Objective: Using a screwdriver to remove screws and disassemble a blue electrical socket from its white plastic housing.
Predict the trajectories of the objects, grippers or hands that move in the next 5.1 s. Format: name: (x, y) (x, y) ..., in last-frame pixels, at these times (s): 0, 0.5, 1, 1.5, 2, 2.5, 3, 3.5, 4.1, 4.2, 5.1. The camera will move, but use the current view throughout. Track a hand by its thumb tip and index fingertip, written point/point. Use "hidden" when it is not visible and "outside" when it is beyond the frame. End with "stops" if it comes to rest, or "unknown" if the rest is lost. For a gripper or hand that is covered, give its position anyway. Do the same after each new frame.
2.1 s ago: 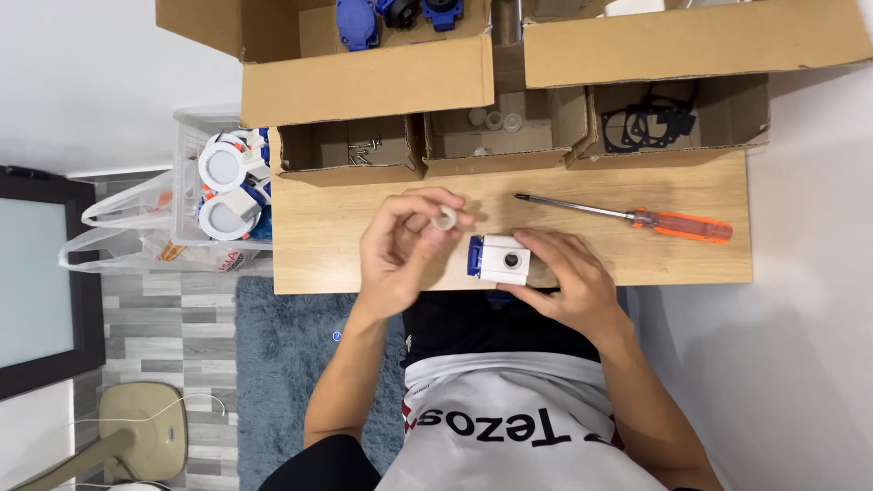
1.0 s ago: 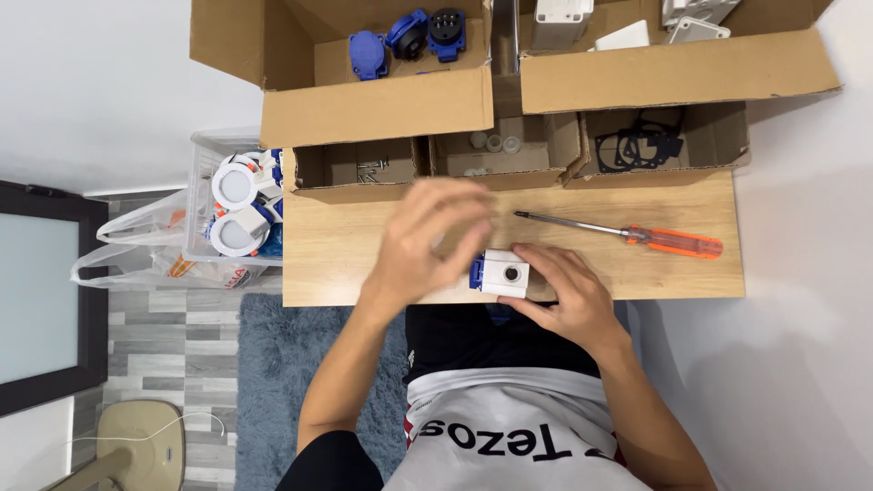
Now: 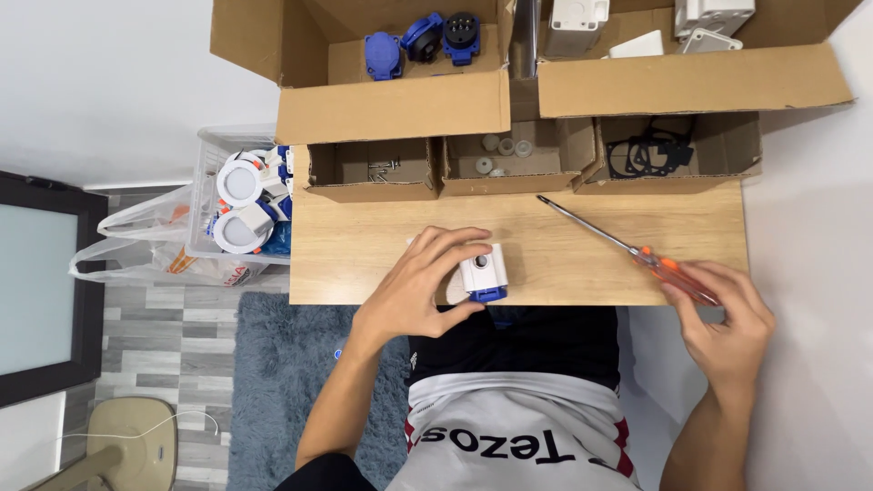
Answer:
blue socket with white housing: (484, 273) (496, 254) stops
orange-handled screwdriver: (634, 252) (657, 291) (635, 299) (632, 301) (629, 304) (628, 302) (631, 304) stops
left hand: (484, 309)/(490, 252) (525, 285)/(492, 236) (520, 279)/(505, 238) stops
right hand: (670, 281)/(685, 267) (731, 311)/(724, 300) (709, 311)/(705, 302) (694, 322)/(700, 305) (683, 306)/(672, 308) (666, 331)/(676, 297) (675, 328)/(689, 311) (676, 324)/(687, 312) (676, 325)/(685, 311) (673, 330)/(690, 313) (688, 306)/(678, 304)

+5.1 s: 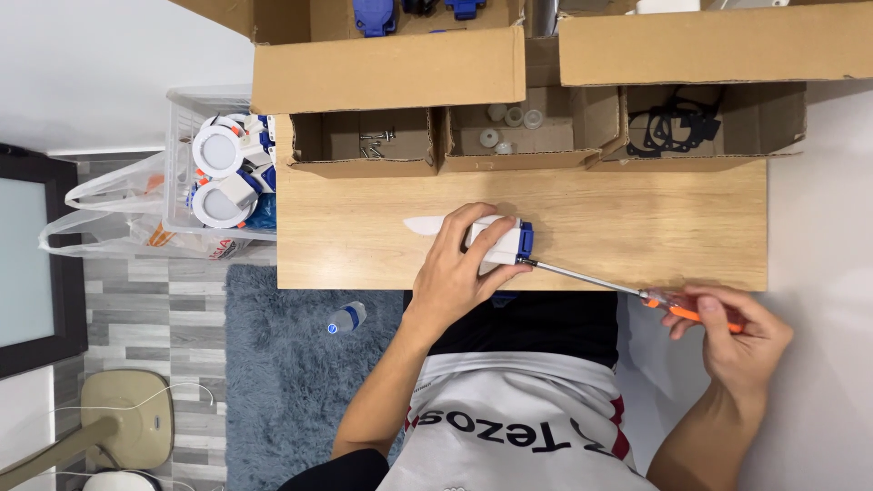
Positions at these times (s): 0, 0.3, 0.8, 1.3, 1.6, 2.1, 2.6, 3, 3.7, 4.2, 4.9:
orange-handled screwdriver: (642, 295) (645, 293) (645, 291) (645, 292) (644, 287) (645, 289) (655, 293) (665, 284) (676, 269) (670, 280) (654, 279)
left hand: (531, 267)/(510, 221) (532, 266)/(510, 219) (532, 264)/(510, 220) (532, 263)/(509, 219) (518, 259)/(510, 218) (514, 257)/(510, 219) (526, 263)/(516, 227) (478, 226)/(485, 218) (520, 275)/(512, 206) (526, 271)/(521, 232) (525, 264)/(529, 238)
right hand: (702, 294)/(690, 291) (691, 317)/(710, 303) (691, 310)/(704, 296) (693, 300)/(696, 290) (679, 313)/(703, 290) (685, 312)/(701, 303) (695, 322)/(719, 315) (714, 313)/(735, 299) (737, 302)/(741, 286) (754, 297)/(755, 289) (737, 291)/(733, 283)

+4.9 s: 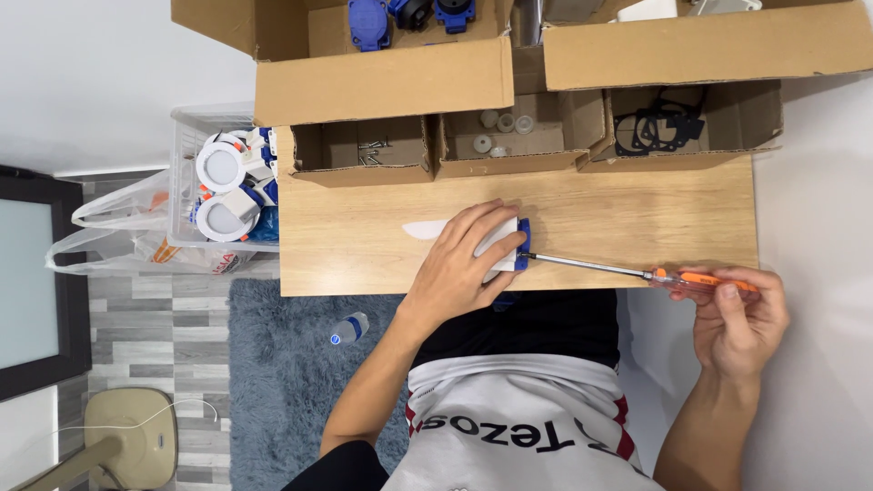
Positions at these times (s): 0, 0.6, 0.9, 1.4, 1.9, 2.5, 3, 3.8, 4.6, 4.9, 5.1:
right hand: (726, 284)/(723, 276) (722, 287)/(713, 279) (694, 294)/(702, 281) (687, 306)/(695, 279) (689, 296)/(697, 285) (691, 290)/(694, 278) (696, 282)/(681, 281) (689, 293)/(691, 282) (694, 294)/(699, 283) (691, 300)/(701, 279) (698, 279)/(687, 281)

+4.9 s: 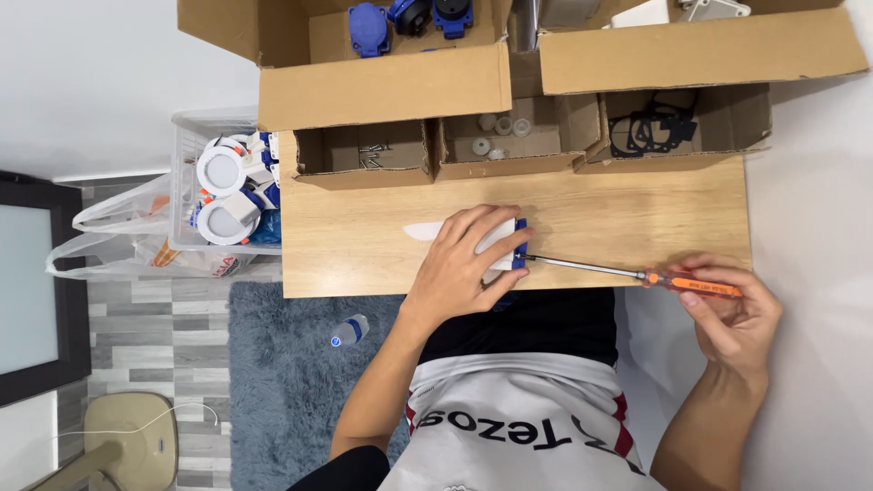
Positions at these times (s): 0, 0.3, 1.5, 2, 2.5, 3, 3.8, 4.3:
blue socket with white housing: (496, 244) (498, 245) (501, 237) (503, 237) (505, 235) (505, 235) (500, 222) (499, 222)
orange-handled screwdriver: (638, 276) (636, 283) (635, 280) (645, 280) (662, 270) (671, 247) (664, 262) (647, 264)
left hand: (527, 268)/(530, 235) (527, 269)/(529, 236) (515, 252)/(529, 232) (521, 251)/(531, 231) (478, 223)/(482, 215) (422, 200)/(415, 198) (528, 248)/(516, 216) (525, 241)/(514, 228)
right hand: (688, 298)/(697, 277) (694, 278)/(684, 280) (699, 275)/(679, 270) (696, 301)/(710, 291) (718, 294)/(736, 289) (728, 281)/(740, 270) (750, 270)/(749, 265) (731, 273)/(731, 262)

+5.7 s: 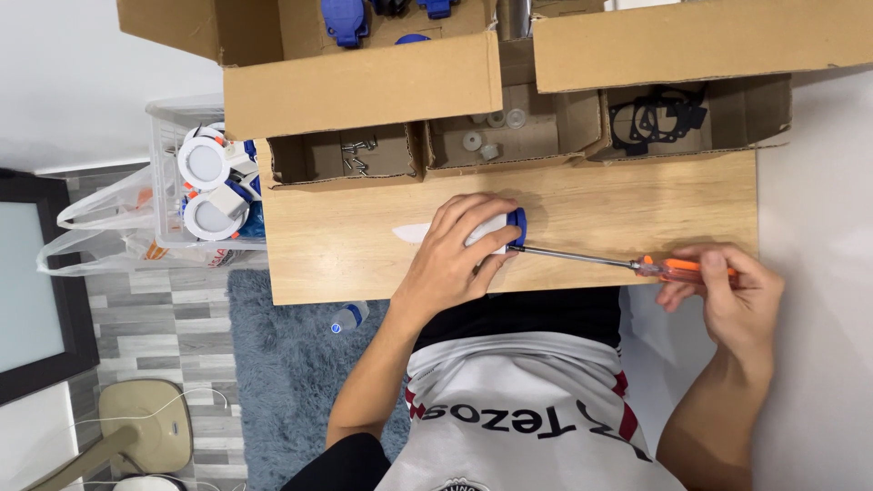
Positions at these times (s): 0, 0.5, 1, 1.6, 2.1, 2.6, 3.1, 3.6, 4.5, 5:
right hand: (706, 250)/(679, 259) (683, 280)/(703, 260) (693, 270)/(694, 259) (693, 265)/(690, 262) (703, 275)/(685, 251) (685, 283)/(704, 264) (690, 278)/(697, 261) (696, 263)/(682, 258) (687, 279)/(697, 267) (698, 261)/(687, 257)

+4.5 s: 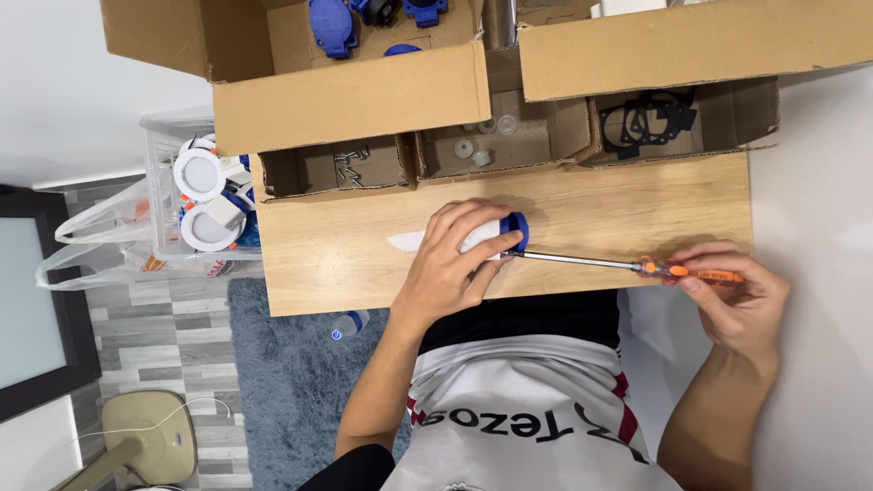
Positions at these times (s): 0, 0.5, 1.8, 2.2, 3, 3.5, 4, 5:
orange-handled screwdriver: (634, 266) (634, 268) (651, 268) (655, 266) (669, 253) (671, 253) (656, 255) (645, 260)
left hand: (507, 251)/(519, 237) (504, 255)/(518, 237) (512, 254)/(515, 253) (427, 219)/(422, 212) (510, 275)/(490, 206) (518, 265)/(502, 217) (518, 264)/(513, 235) (513, 255)/(522, 239)
right hand: (683, 280)/(692, 268) (693, 262)/(682, 258) (699, 290)/(722, 282) (702, 288)/(726, 279) (753, 258)/(765, 243) (763, 256)/(765, 245) (741, 260)/(748, 250) (715, 251)/(716, 261)

